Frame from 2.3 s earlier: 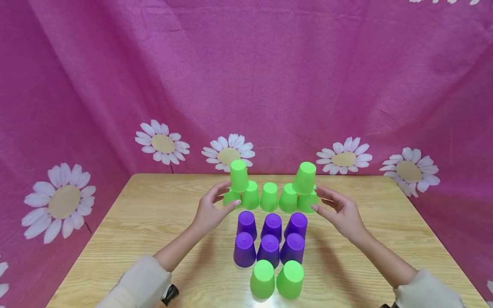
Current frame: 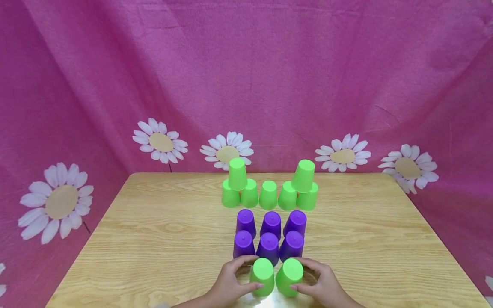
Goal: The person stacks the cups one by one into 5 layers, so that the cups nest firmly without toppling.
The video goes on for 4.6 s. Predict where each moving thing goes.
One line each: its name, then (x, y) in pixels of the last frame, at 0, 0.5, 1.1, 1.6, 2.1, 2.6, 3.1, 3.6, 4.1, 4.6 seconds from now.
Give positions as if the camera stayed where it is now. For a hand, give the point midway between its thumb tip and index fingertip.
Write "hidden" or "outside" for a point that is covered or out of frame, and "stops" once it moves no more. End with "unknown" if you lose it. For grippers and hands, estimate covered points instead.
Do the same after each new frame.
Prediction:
green plastic cup: (262, 277) (262, 277) (262, 275) (262, 271) (262, 258) (256, 235) (254, 221) (256, 210) (259, 195) (258, 184)
green plastic cup: (290, 277) (291, 275) (295, 271) (297, 266) (299, 252) (300, 234) (297, 220) (294, 207) (288, 190) (287, 182)
left hand: (264, 265) (266, 267) (265, 264) (265, 261) (263, 248) (259, 227) (257, 213) (258, 201) (263, 188) (261, 177)
right hand: (291, 267) (293, 264) (297, 260) (300, 256) (304, 243) (304, 227) (302, 213) (297, 199) (291, 184) (289, 175)

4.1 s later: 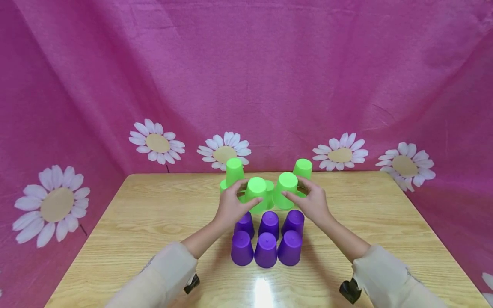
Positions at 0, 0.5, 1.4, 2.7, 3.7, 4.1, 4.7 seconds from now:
green plastic cup: (257, 195) (256, 184) (259, 179) (258, 174) stops
green plastic cup: (286, 190) (284, 182) (279, 178) stops
left hand: (260, 188) (259, 177) (262, 171) (259, 165) (262, 162) (263, 173) (256, 191)
right hand: (288, 184) (287, 175) (280, 170) (281, 165) (284, 167) (288, 179) (292, 196)

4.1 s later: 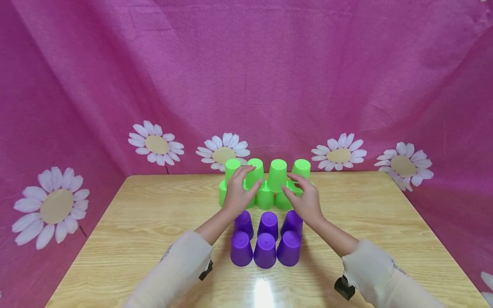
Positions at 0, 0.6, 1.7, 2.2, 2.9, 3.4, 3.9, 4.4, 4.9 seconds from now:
purple plastic cup: (241, 248) (241, 248) (241, 248) (241, 248) (241, 248) (240, 248) (233, 243) (226, 237) (222, 230)
purple plastic cup: (289, 248) (289, 248) (289, 248) (289, 248) (289, 248) (289, 248) (294, 247) (295, 245) (297, 240)
left hand: (261, 173) (254, 191) (244, 223) (245, 233) (247, 240) (245, 241) (238, 235) (231, 229) (227, 222)
right hand: (287, 180) (290, 196) (298, 227) (294, 237) (293, 242) (293, 243) (296, 240) (299, 238) (300, 234)

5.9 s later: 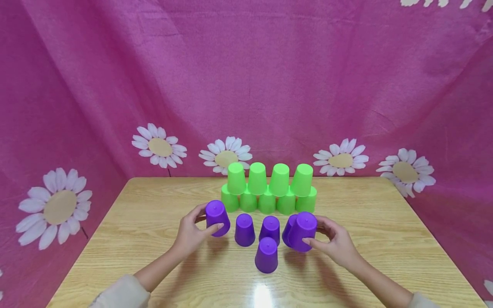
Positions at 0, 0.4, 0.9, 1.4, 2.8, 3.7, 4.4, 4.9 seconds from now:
purple plastic cup: (217, 218) (222, 205) (224, 194) (231, 183) (242, 160) (244, 158) stops
purple plastic cup: (303, 232) (299, 219) (300, 197) (292, 186) (277, 163) (273, 155) stops
left hand: (223, 211) (226, 200) (228, 189) (235, 178) (245, 155) (248, 152) stops
right hand: (308, 226) (304, 214) (304, 193) (297, 184) (282, 160) (277, 152) stops

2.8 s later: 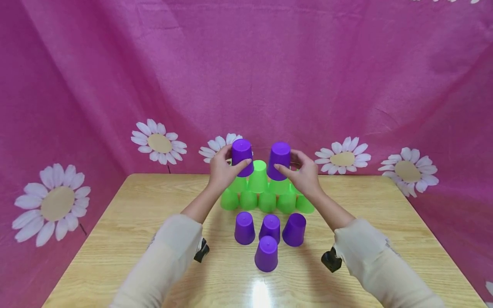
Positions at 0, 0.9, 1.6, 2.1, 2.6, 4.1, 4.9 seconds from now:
purple plastic cup: (279, 161) (275, 153) stops
left hand: (246, 153) (249, 150) (250, 147) (247, 148) (235, 153) (240, 203) (249, 216)
right hand: (283, 158) (278, 150) (277, 149) (279, 151) (287, 161) (302, 201) (302, 218)

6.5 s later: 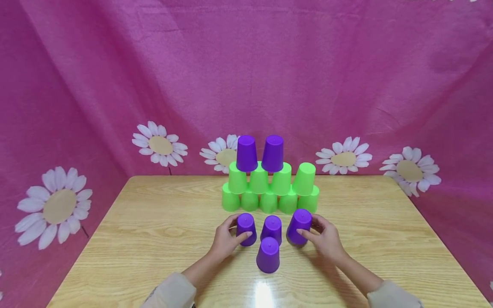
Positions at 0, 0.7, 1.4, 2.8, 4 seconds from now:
purple plastic cup: (246, 229) (246, 229) (246, 230) (242, 220) (236, 186)
purple plastic cup: (299, 228) (307, 205) (308, 182) (303, 155) (299, 155)
left hand: (250, 220) (251, 221) (251, 221) (246, 210) (238, 179)
right hand: (302, 219) (310, 201) (312, 179) (306, 151) (303, 150)

